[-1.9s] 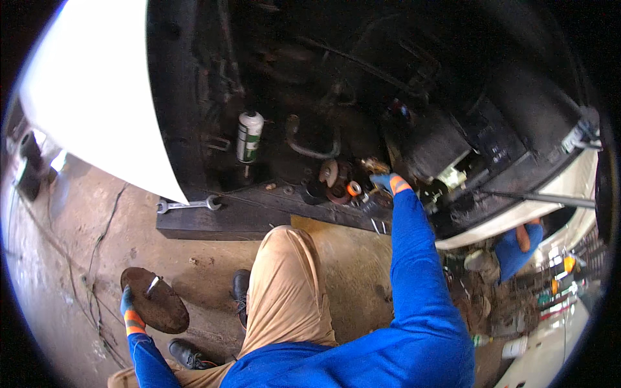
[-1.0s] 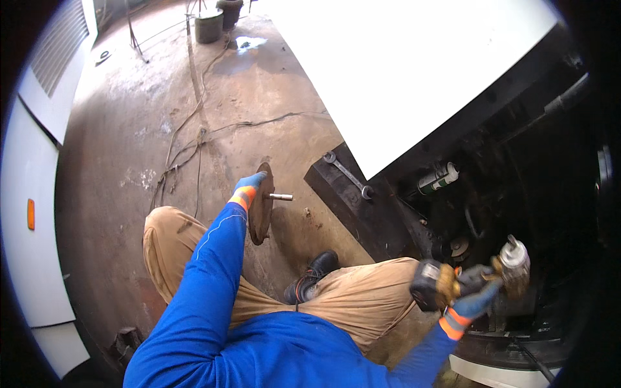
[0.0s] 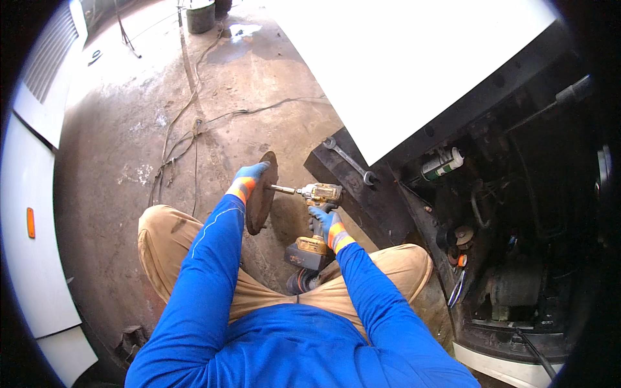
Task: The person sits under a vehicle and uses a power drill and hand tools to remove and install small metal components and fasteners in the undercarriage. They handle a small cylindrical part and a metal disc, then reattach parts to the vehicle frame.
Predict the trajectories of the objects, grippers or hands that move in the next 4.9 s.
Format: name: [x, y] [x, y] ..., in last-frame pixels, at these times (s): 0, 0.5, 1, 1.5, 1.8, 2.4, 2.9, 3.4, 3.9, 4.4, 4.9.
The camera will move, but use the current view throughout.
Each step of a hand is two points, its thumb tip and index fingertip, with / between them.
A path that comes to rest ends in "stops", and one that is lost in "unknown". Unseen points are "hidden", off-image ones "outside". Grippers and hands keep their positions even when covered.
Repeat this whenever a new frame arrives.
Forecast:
round rusty metal disc: [261, 193] [260, 196] [254, 193] [255, 194] [256, 196] [263, 197] [257, 195] [246, 184] [257, 169] stops
yellow and black cordless impact driver: [316, 223] [314, 224] [303, 216] [295, 216] [305, 212] [315, 215] [315, 216] [322, 224] [366, 204] [454, 268] [477, 281]
long chrome socket: [284, 190] [282, 190] [272, 185] [272, 186] [274, 186] [284, 188] [285, 191] [299, 187] [325, 186] [326, 201] [380, 213]
left hand: [267, 164]/[263, 172] [263, 169]/[259, 177] [249, 164]/[253, 167] [249, 165]/[253, 169] [252, 167]/[253, 170] [264, 169]/[257, 177] [255, 166]/[252, 172] [239, 153]/[228, 148] [318, 192]/[326, 191] [323, 213]/[330, 211] [368, 218]/[367, 226]
right hand: [310, 208]/[312, 211] [308, 203]/[306, 206] [292, 215]/[294, 217] [288, 207]/[290, 207] [295, 203]/[309, 202] [307, 203]/[317, 205] [296, 205]/[312, 198] [313, 206]/[318, 212] [347, 202]/[373, 195] [453, 256]/[456, 255] [469, 269]/[475, 259]

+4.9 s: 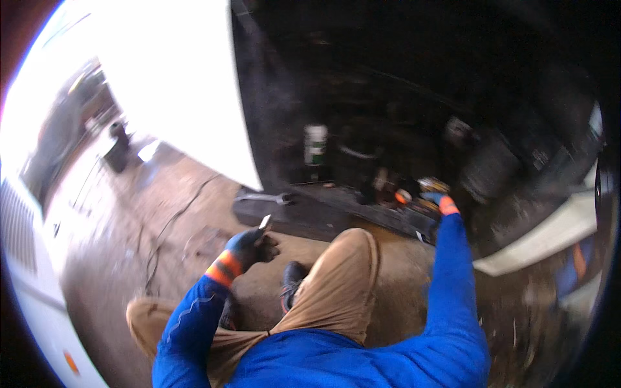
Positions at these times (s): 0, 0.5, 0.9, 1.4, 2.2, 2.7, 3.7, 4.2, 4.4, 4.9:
yellow and black cordless impact driver: [433, 196] [416, 192] stops
long chrome socket: [265, 223] [298, 202] [356, 198] [347, 207] [345, 214] [343, 216] stops
small brass fitting: hidden [281, 217] [337, 202] [304, 218] [327, 215] [326, 219] [323, 220] stops
left hand: [256, 233]/[266, 238] [287, 199]/[294, 215] [323, 194]/[340, 213] [296, 215]/[300, 220] [323, 218]/[320, 219] [323, 225]/[320, 220] [322, 223]/[317, 215] stops
right hand: [416, 194]/[415, 182] [387, 178]/[379, 182] [352, 195]/[357, 194] [351, 205]/[352, 204] [333, 217]/[329, 206] [334, 220]/[328, 211] [334, 223]/[327, 214] [329, 225]/[327, 215] stops

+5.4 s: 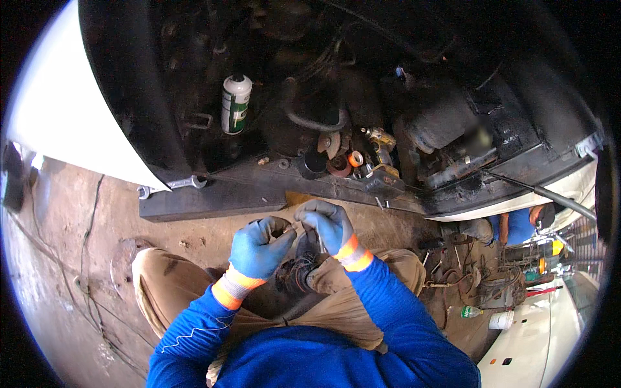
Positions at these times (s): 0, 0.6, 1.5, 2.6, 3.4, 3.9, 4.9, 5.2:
long chrome socket: [318, 238] [260, 156] [281, 159] [281, 159] [281, 159] hidden hidden hidden
small brass fitting: [294, 226] hidden hidden hidden [430, 69] [444, 55] [452, 56] [459, 55]
black air hose: hidden [514, 85] hidden [534, 81] [507, 64] [516, 64] [512, 65] [518, 67]
left hand: [290, 235]/[285, 228] [272, 233]/[270, 227] [269, 239]/[272, 247] [379, 164]/[380, 160] [425, 70]/[425, 71] [442, 50]/[443, 56] [452, 52]/[451, 62] [453, 53]/[453, 61]
right hand: [306, 216]/[300, 215] [264, 155]/[265, 143] [333, 333]/[332, 335] [486, 76]/[487, 80] [468, 53]/[460, 47] [471, 57]/[463, 49] [467, 57]/[460, 53] [472, 59]/[467, 53]

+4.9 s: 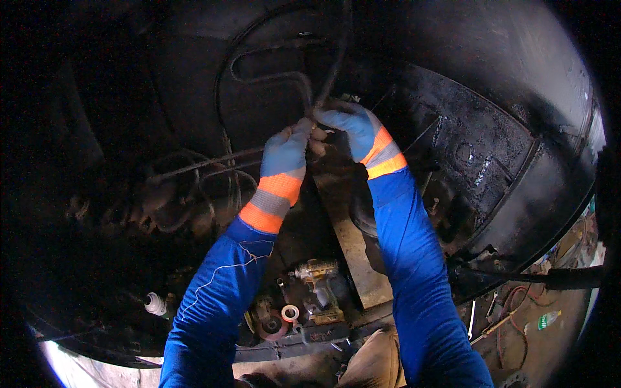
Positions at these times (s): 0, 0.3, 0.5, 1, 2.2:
small brass fitting: [312, 124] [317, 114] [317, 105] [318, 133] [334, 136]
black air hose: [335, 70] [342, 62] [342, 52] [338, 68] [347, 83]
left hand: [305, 121]/[319, 132] [309, 118]/[323, 126] [310, 111]/[323, 118] [306, 142]/[320, 146] [331, 144]/[335, 149]
right hand: [324, 109]/[315, 110] [335, 100]/[321, 99] [333, 92]/[314, 93] [333, 117]/[313, 124] [348, 133]/[330, 133]

